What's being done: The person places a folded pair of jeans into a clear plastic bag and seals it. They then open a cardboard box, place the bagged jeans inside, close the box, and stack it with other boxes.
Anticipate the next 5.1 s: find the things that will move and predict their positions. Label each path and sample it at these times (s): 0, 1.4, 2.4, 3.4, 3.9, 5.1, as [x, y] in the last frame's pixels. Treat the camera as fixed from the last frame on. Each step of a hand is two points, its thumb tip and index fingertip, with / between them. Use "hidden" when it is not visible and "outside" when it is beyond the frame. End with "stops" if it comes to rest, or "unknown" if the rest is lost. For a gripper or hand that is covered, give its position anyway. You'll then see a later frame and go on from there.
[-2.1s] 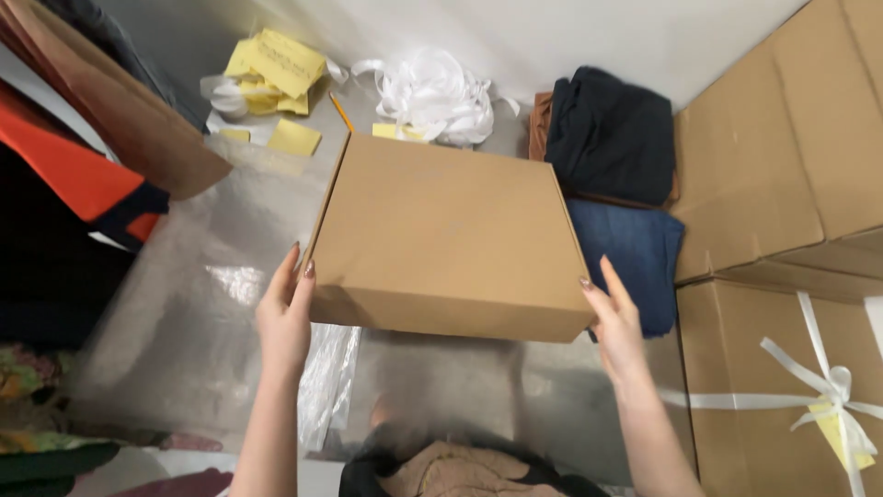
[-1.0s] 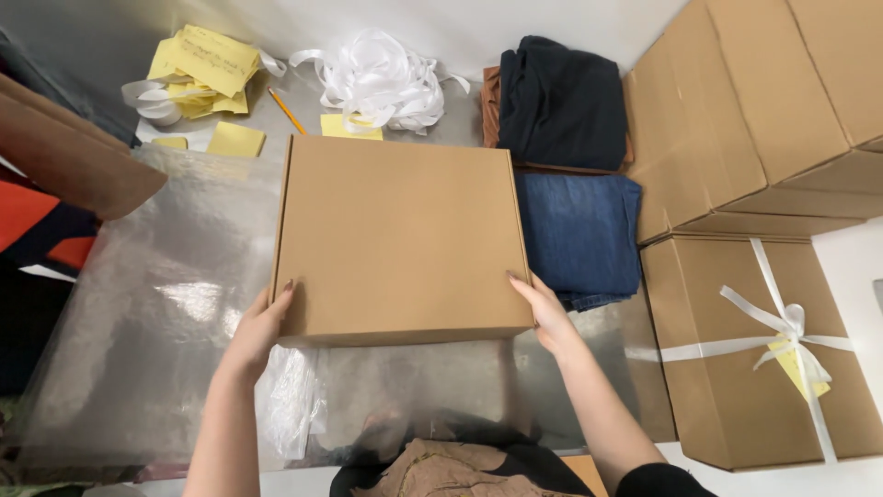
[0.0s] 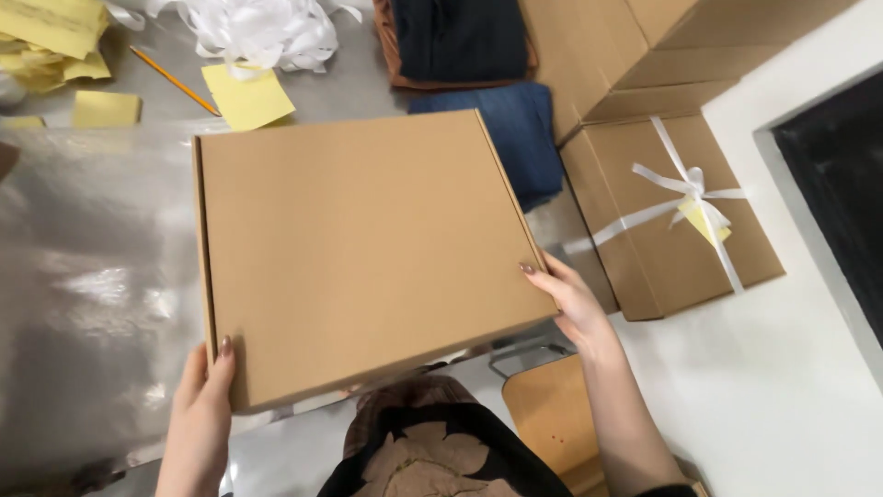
plain brown cardboard box: [366, 253] [508, 353] [540, 304] [542, 298] [540, 298] [520, 294]
left hand: [226, 342]/[242, 333] [462, 494]/[442, 467] [482, 404]/[452, 381] [496, 389]/[458, 354] [519, 393]/[497, 353] [617, 283]/[602, 248]
right hand: [524, 268]/[514, 248] [662, 400]/[648, 379] [669, 367]/[677, 368] [645, 362]/[689, 368] [588, 371]/[618, 346] [738, 337]/[768, 347]

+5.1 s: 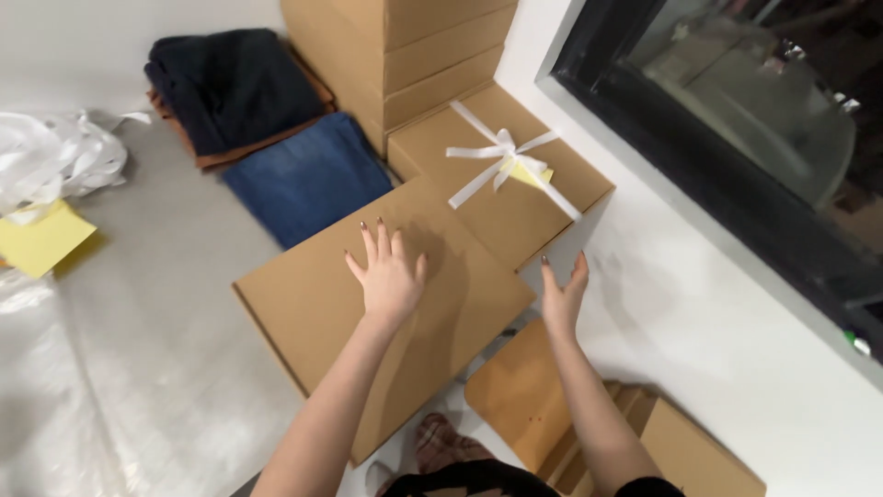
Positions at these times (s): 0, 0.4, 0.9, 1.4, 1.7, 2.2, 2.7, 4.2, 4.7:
cardboard box with white ribbon: [499, 173] [499, 173] [496, 169] [498, 161] [499, 156] [501, 156] [505, 160] [538, 179] [563, 195]
left hand: [422, 260]/[397, 234] [437, 191]/[406, 169] [429, 177]/[398, 161] [432, 170]/[406, 158] [434, 166]/[408, 157] [436, 159]/[409, 154] [438, 154]/[410, 153] [432, 152]/[410, 154] [430, 150]/[416, 156]
right hand: [546, 260]/[582, 257] [556, 199]/[571, 226] [547, 191]/[552, 216] [556, 187]/[562, 211] [561, 184]/[568, 208] [565, 186]/[565, 204] [568, 189]/[568, 208] [607, 208]/[606, 228] [636, 231]/[628, 247]

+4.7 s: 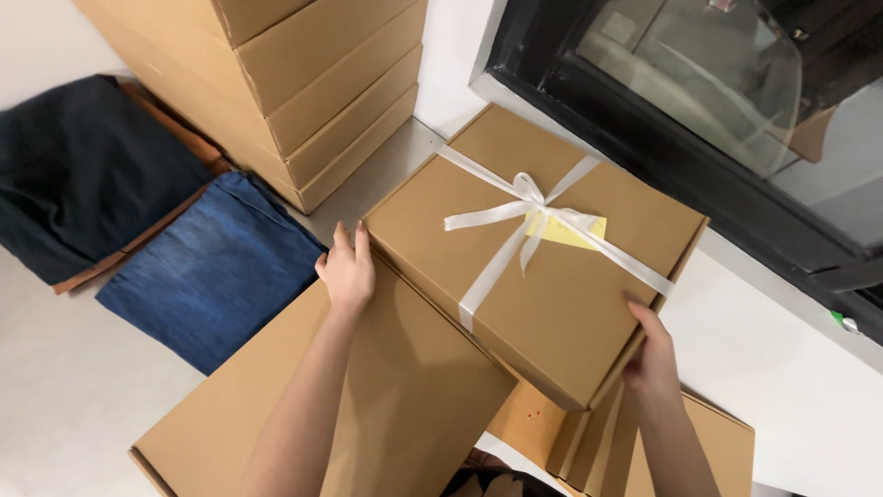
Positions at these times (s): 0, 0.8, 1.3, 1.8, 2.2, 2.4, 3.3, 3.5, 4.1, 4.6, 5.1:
cardboard box with white ribbon: [533, 242] [554, 261] [489, 260] [443, 237] [452, 238] [461, 260] [468, 347] [435, 348] [434, 358] [441, 322] [454, 366]
left hand: [360, 226]/[344, 226] [382, 220]/[408, 210] [357, 271]/[356, 251] [288, 353]/[282, 314] [294, 370]/[288, 323] [316, 407]/[310, 343] [346, 471]/[349, 424] [326, 448]/[334, 411] [355, 456]/[359, 417] [364, 424]/[366, 378] [403, 489]/[375, 430]
right hand: [631, 295]/[620, 299] [679, 340]/[658, 327] [630, 339]/[618, 325] [602, 322]/[581, 309] [626, 347]/[601, 334] [630, 366]/[603, 354] [612, 435]/[592, 417] [571, 431]/[557, 422] [574, 447]/[589, 417] [579, 406]/[612, 381] [579, 457]/[625, 436]

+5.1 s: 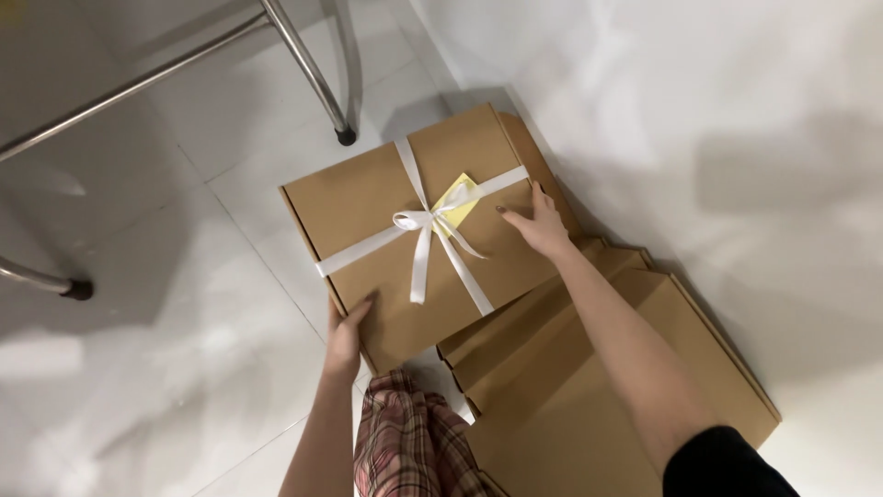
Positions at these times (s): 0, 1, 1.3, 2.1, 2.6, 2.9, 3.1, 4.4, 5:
plain brown cardboard box: outside outside outside [209, 471] [190, 379] [178, 368] [180, 349] [224, 132] [235, 127]
cardboard box with white ribbon: [424, 235] [441, 233] stops
left hand: [375, 300]/[339, 279] [504, 347]/[463, 359] [507, 365]/[482, 364] outside outside outside outside [218, 234]/[217, 253] [124, 249]/[141, 256]
right hand: [499, 211]/[535, 183] [541, 264]/[534, 230] [534, 277]/[514, 257] [391, 383]/[400, 306] [288, 332]/[337, 289] [275, 279]/[291, 266] [269, 243]/[284, 227] [272, 127]/[290, 144] [222, 117]/[281, 135]

